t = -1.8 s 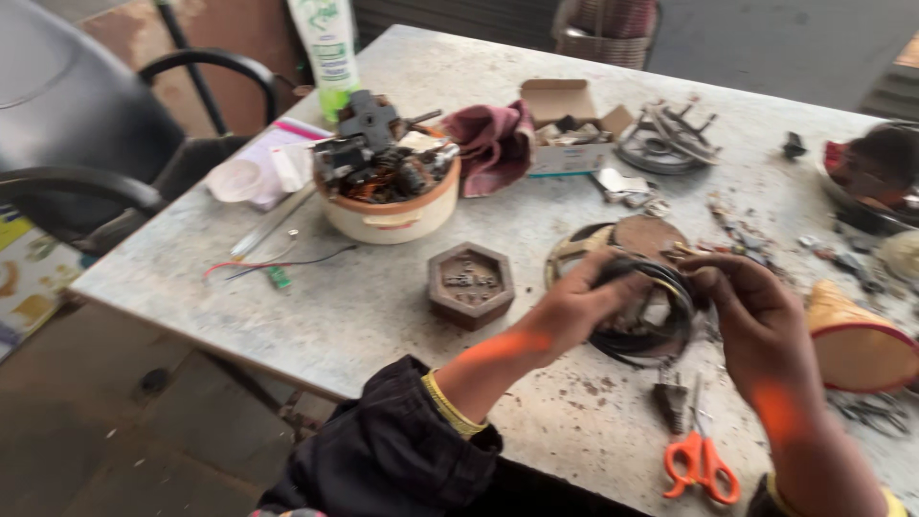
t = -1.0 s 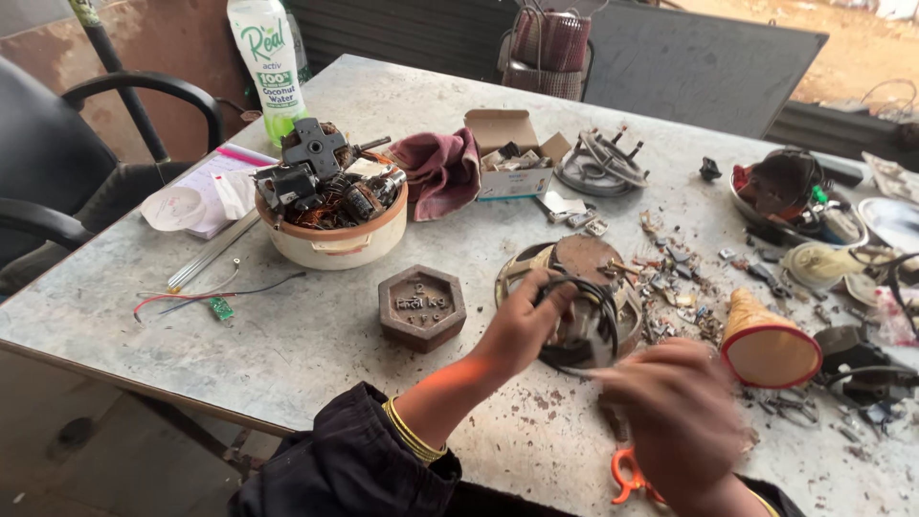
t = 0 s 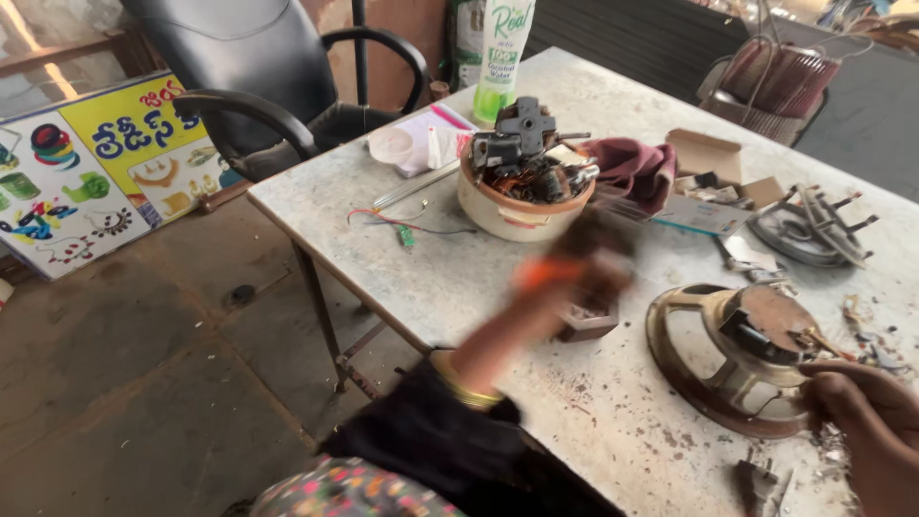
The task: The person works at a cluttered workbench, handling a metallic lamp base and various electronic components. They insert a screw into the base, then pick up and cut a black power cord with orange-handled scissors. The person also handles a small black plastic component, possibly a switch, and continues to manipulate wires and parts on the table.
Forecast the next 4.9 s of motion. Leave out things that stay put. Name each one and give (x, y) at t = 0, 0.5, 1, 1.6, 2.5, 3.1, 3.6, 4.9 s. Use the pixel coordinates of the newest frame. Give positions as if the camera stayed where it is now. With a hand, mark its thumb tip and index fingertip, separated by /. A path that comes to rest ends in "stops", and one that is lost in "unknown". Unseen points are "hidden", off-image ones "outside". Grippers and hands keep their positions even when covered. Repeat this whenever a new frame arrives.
coiled black power cord: (600, 247) (350, 205) stops
tan cone with red rim: outside outside outside (865, 481) (427, 430) hidden hidden hidden
right hand: (832, 380)/(814, 373) outside (905, 492)/outside outside/(903, 428) outside (861, 465)/(861, 458) (847, 499)/(840, 473) (846, 488)/(851, 481)

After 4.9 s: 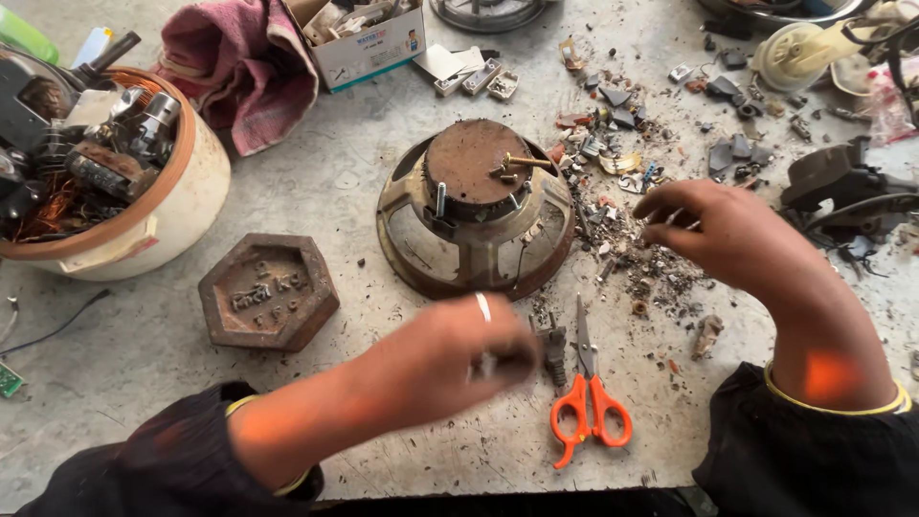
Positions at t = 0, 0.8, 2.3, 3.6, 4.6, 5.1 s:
black two-pin plug: (551, 349) (508, 211) hidden hidden hidden hidden
black switch housing with sleeved cable: (840, 190) hidden (826, 191) (540, 266) (565, 281) (550, 281)
rusty round speaker frame: (475, 207) (475, 207) (490, 217) (434, 156) stops
left hand: (532, 391)/(539, 368) (513, 244)/(522, 197) (525, 222)/(505, 129) (528, 249)/(520, 237) (521, 339)/(494, 223) (473, 274)/(478, 209)
right hand: (635, 237)/(639, 221) (597, 260)/(580, 203) (902, 138)/outside (568, 314)/(577, 203) (610, 297)/(578, 240) (596, 302)/(568, 253)

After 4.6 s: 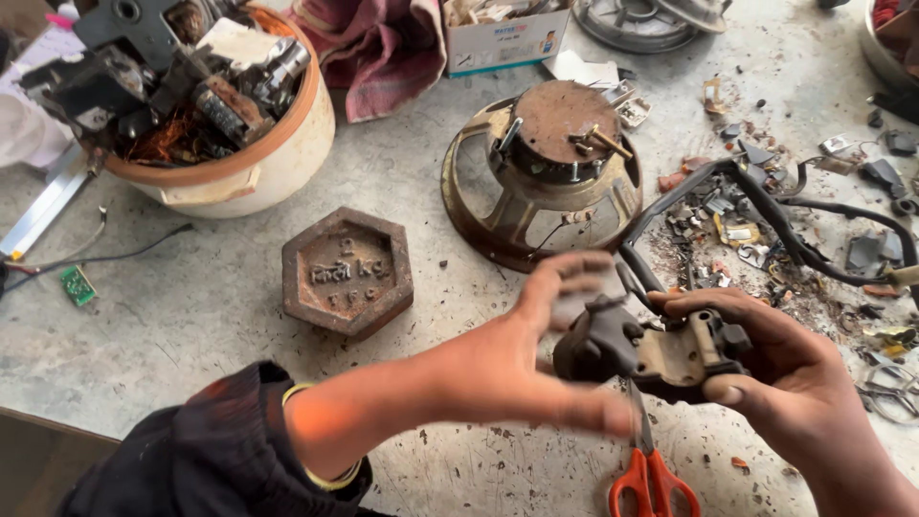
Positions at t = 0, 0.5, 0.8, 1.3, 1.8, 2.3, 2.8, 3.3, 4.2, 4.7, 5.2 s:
black switch housing with sleeved cable: (653, 349) (642, 347) (646, 359) (617, 350) (568, 329) (551, 317) (545, 293) (571, 373) (559, 329) (559, 346) (561, 369)
orange-handled scissors: (648, 477) (648, 477) (648, 477) (648, 477) (635, 462) (701, 419) (709, 441) stops
left hand: (614, 419)/(598, 269) (572, 325)/(584, 248) (560, 304)/(584, 264) (562, 313)/(571, 245) (542, 282)/(557, 205) (556, 386)/(582, 298) (525, 327)/(561, 245) (602, 433)/(607, 327) (574, 370)/(590, 267) (580, 387)/(563, 326) (581, 414)/(568, 347)
right hand: (713, 390)/(680, 309) (687, 386)/(661, 318) (714, 407)/(664, 322) (691, 402)/(667, 305) (655, 516)/(632, 508) (685, 434)/(720, 411) (650, 360)/(670, 295) (654, 324)/(643, 288) (617, 324)/(608, 277) (611, 342)/(597, 307) (612, 339)/(634, 336)

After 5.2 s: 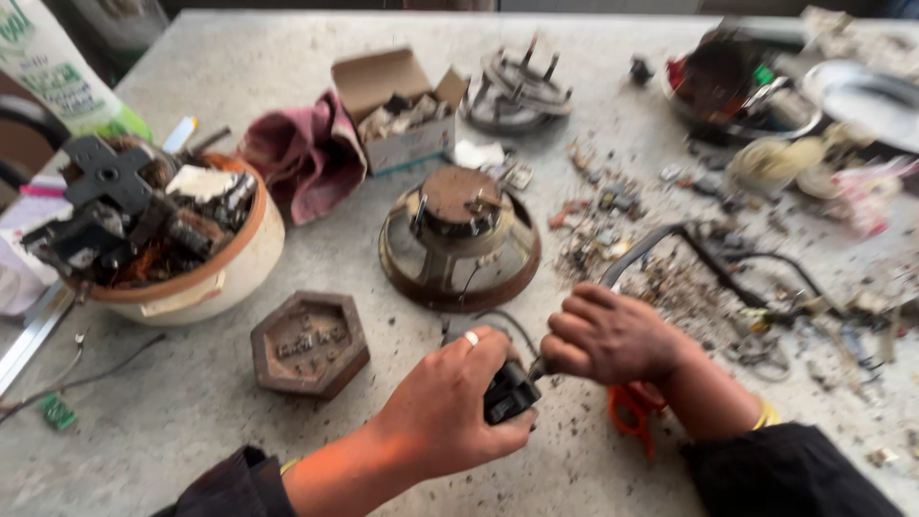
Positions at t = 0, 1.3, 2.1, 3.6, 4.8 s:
black switch housing with sleeved cable: (507, 388) (486, 376) (492, 374) (470, 355) (457, 327)
orange-handled scissors: (632, 402) (628, 403) (659, 393) (585, 437) (546, 401)
left hand: (528, 419)/(505, 364) (497, 374)/(465, 319) (490, 400)/(440, 384) (460, 341)/(421, 307) (456, 314)/(494, 314)
right hand: (545, 354)/(559, 346) (654, 438)/(650, 392) (675, 410)/(648, 377) (591, 472)/(553, 424) (558, 453)/(549, 359)

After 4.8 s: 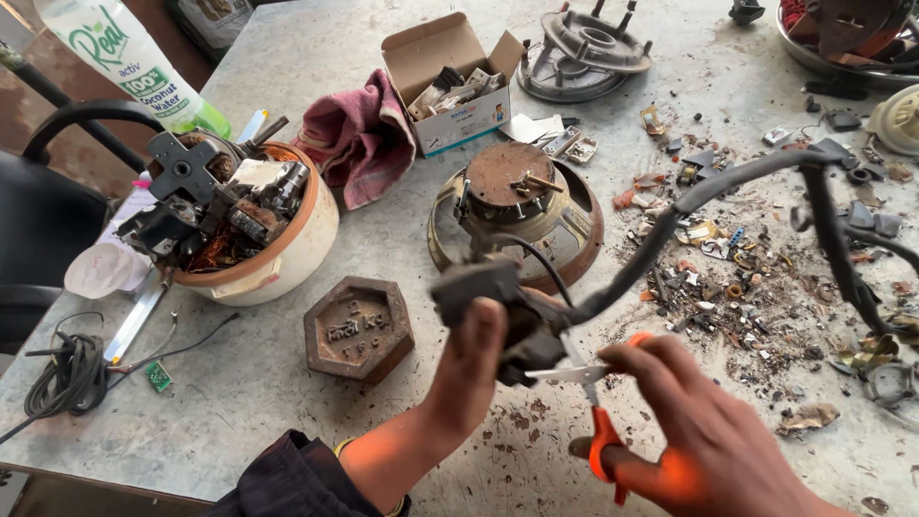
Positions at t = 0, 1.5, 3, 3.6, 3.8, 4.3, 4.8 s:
black switch housing with sleeved cable: (503, 319) (492, 380) (523, 356) (520, 377) (510, 358) (526, 335) (526, 319)
orange-handled scissors: (603, 402) (609, 458) (632, 385) (618, 430) (621, 416) (626, 389) (629, 373)
left hand: (498, 307)/(546, 304) (541, 403)/(509, 318) (529, 323)/(561, 304) (565, 413)/(522, 316) (550, 371)/(517, 294) (531, 306)/(549, 308) (566, 329)/(575, 312)
right hand: (617, 458)/(612, 354) (598, 497)/(586, 394) (629, 408)/(604, 356) (602, 468)/(598, 400) (605, 438)/(600, 386) (644, 414)/(605, 351) (593, 401)/(618, 336)

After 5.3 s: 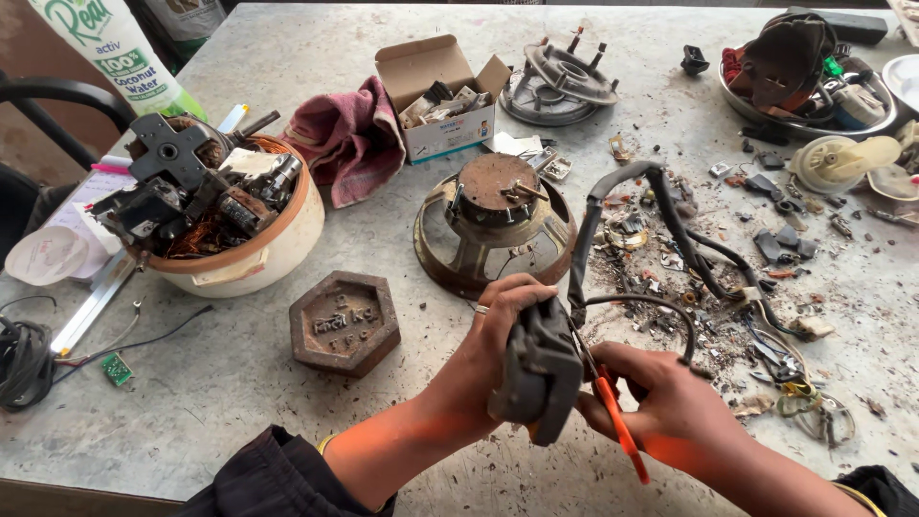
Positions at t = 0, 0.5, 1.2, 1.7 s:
black switch housing with sleeved cable: (540, 368) (540, 353) (537, 357) (510, 317)
orange-handled scissors: (606, 393) (617, 385) (594, 398) (607, 369)
left hand: (554, 390)/(541, 293) (543, 336)/(559, 298) (548, 344)/(535, 291) (522, 307)/(541, 311)
right hand: (578, 409)/(587, 379) (585, 402)/(578, 396) (553, 428)/(568, 385) (572, 389)/(582, 345)

